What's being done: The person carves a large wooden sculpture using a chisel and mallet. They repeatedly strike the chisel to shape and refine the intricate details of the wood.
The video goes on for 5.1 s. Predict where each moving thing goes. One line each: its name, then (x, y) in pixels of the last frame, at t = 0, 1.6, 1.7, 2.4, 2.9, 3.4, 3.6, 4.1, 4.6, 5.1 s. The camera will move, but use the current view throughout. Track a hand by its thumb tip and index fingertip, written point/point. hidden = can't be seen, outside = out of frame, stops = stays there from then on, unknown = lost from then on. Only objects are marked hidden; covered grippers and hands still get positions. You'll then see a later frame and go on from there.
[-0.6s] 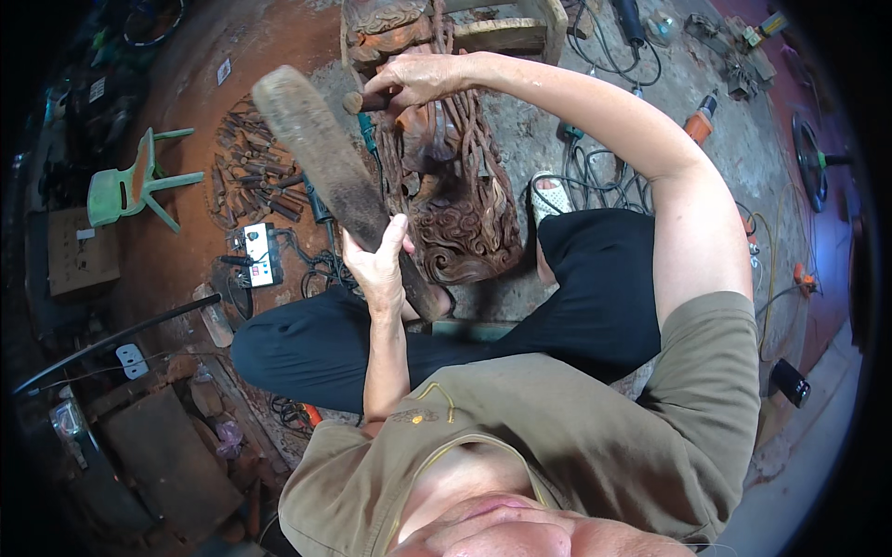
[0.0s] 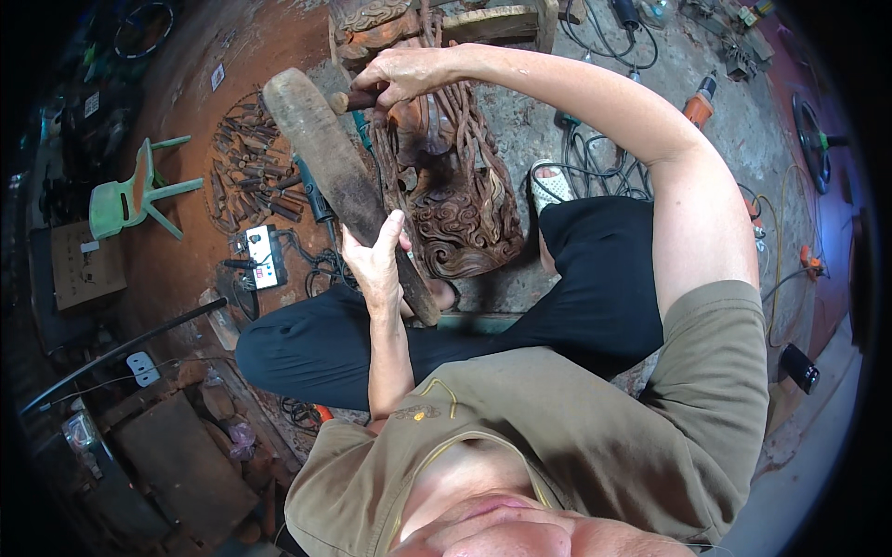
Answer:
long flat wooden mallet: (348, 187) (345, 147) (345, 144) (362, 152) (355, 155) (353, 154) (357, 151) (364, 155) (377, 159) (336, 164)
wooden-handled chisel: (364, 99) (366, 59) (366, 58) (368, 57) (372, 53) (376, 36) (380, 47) (381, 63) (379, 42) (385, 49)
left hand: (398, 213)/(378, 204) (398, 174)/(372, 161) (400, 170)/(372, 158) (400, 176)/(374, 161) (400, 177)/(376, 164) (401, 183)/(377, 167) (406, 183)/(381, 168) (411, 184)/(385, 168) (418, 185)/(394, 169) (384, 189)/(362, 181)
right hand: (382, 117)/(363, 100) (372, 76)/(357, 65) (371, 76)/(357, 65) (377, 74)/(356, 61) (382, 68)/(359, 56) (374, 55)/(361, 43) (380, 66)/(364, 56) (383, 77)/(375, 68) (376, 60)/(364, 50) (382, 69)/(369, 49)

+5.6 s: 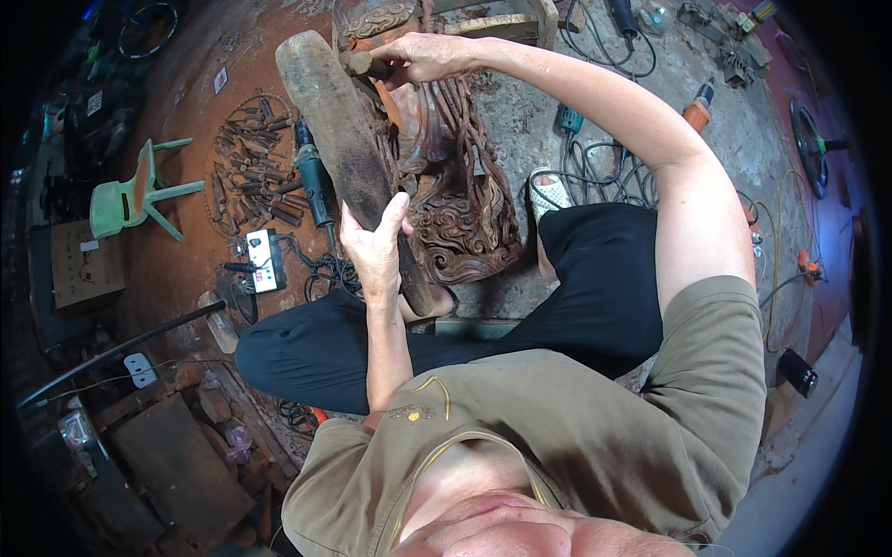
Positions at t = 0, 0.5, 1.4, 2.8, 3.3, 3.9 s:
wooden-handled chisel: (381, 68) (385, 78) (388, 38) (387, 65) (389, 84) (392, 44)
right hand: (386, 82)/(371, 73) (393, 97)/(373, 82) (394, 62)/(393, 36) (391, 89)/(378, 67) (395, 98)/(378, 84) (393, 69)/(393, 47)

